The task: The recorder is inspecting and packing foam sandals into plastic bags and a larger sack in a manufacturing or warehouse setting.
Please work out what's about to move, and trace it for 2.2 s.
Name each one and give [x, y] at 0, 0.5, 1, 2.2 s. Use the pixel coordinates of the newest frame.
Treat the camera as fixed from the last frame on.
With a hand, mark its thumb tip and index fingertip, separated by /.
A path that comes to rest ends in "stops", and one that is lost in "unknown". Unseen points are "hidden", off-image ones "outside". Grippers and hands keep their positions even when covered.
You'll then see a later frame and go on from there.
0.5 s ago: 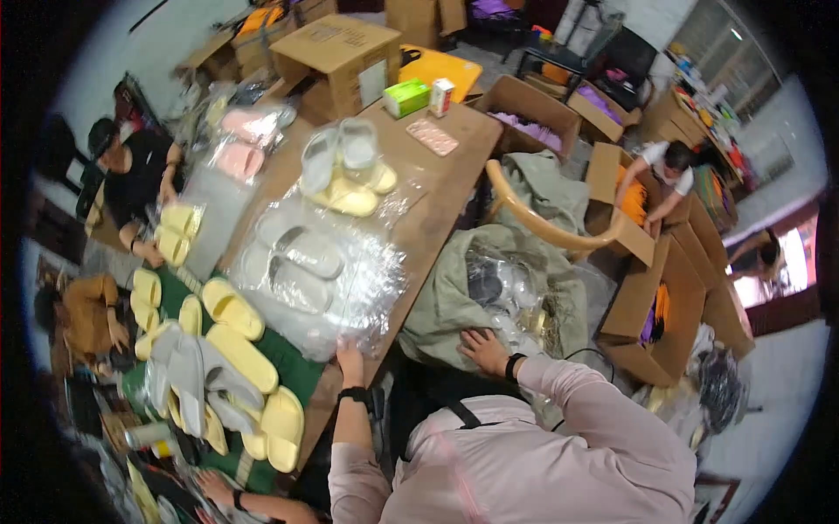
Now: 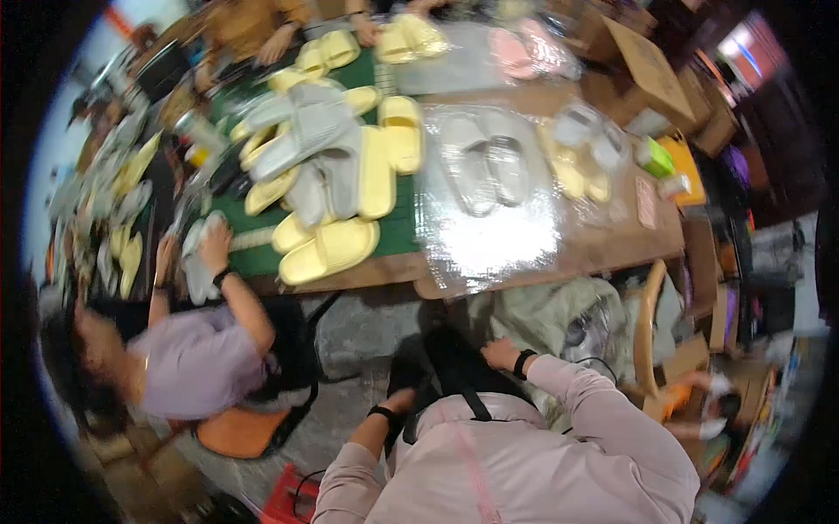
left hand: [418, 391]/[418, 386] [408, 446]/[408, 442] [369, 488]/[367, 484] outside/[325, 518]
right hand: [490, 359]/[488, 354] [424, 398]/[421, 388] [372, 452]/[366, 439] [355, 503]/[362, 495]

